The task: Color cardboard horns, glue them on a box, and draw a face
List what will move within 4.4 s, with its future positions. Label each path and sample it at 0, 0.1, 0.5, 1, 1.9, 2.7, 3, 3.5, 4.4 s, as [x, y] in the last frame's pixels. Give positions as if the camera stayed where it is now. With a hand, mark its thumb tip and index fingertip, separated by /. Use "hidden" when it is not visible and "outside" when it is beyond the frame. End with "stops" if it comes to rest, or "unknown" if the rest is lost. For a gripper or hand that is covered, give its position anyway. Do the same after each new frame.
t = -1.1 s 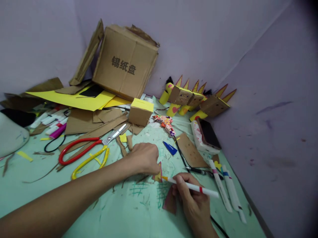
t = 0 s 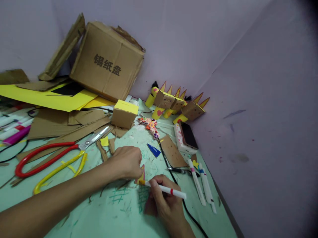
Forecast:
white marker with yellow tip and red band: [164, 189] [164, 189] [167, 189] [163, 189] [169, 182] [167, 183] [165, 176] [166, 180] [167, 180]
left hand: [142, 167]/[135, 171] [142, 167]/[135, 171] [142, 168]/[135, 170] [142, 168]/[135, 171] [123, 180]/[122, 188] [118, 193]/[135, 184] stops
right hand: [152, 181]/[148, 192] [154, 180]/[150, 193] [153, 180]/[148, 191] [150, 182]/[147, 193] [158, 172]/[154, 179] [155, 174]/[151, 184] [154, 170]/[150, 175] [155, 173]/[152, 182] [155, 172]/[153, 180]

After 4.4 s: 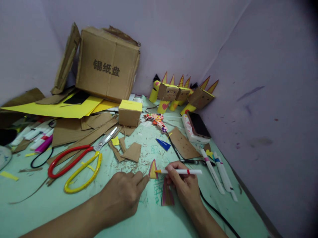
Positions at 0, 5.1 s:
white marker with yellow tip and red band: [180, 172] [201, 199]
right hand: [168, 165]/[166, 173] [186, 192]/[181, 194]

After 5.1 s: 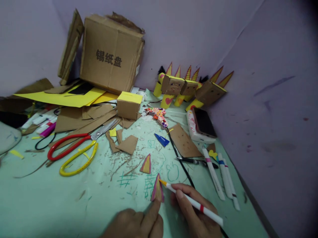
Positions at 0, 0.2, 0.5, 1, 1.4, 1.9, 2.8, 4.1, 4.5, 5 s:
right hand: [177, 192]/[171, 193] [180, 191]/[172, 200] [183, 189]/[175, 198] [181, 188]/[173, 192] [178, 189]/[171, 195] [176, 195]/[169, 201] [178, 191]/[173, 202] [181, 194]/[175, 205] [179, 195]/[175, 207] [179, 193]/[173, 204]

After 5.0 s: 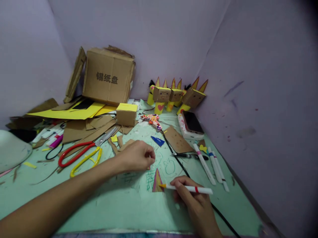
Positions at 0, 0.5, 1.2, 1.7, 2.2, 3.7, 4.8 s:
white marker with yellow tip and red band: [187, 188] [188, 189] [187, 193] [187, 191] [189, 195] [192, 188] [193, 187]
left hand: [149, 162]/[151, 166] [157, 168]/[154, 165] stops
right hand: [175, 180]/[171, 192] [176, 181]/[172, 192] [174, 184]/[171, 198] [173, 183]/[169, 194] [175, 187]/[171, 201] [180, 180]/[175, 187] [180, 181]/[175, 189]

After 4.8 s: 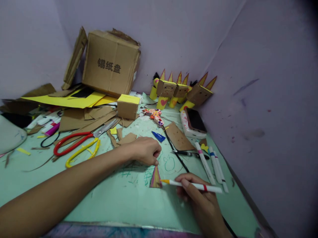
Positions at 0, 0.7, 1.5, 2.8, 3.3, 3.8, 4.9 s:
white marker with yellow tip and red band: [194, 186] [188, 191] [189, 192] [186, 198] [184, 200] [200, 189] [187, 176]
right hand: [180, 178]/[174, 186] [174, 183]/[169, 193] [175, 184]/[170, 195] [173, 187]/[167, 197] [172, 190]/[165, 199] [186, 176]/[178, 186] [176, 168]/[173, 183]

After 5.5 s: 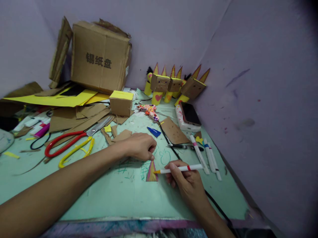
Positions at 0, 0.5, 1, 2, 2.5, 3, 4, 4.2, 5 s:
white marker with yellow tip and red band: [180, 169] [180, 170] [179, 169] [179, 171] [178, 169] [179, 170] [180, 170] [179, 168] [177, 178]
right hand: [170, 163]/[166, 174] [170, 164]/[167, 177] [169, 163]/[165, 172] [168, 167]/[166, 178] [167, 164]/[162, 167] [167, 166]/[164, 174] [170, 164]/[166, 174] [169, 164]/[166, 174] [164, 173]/[161, 185]

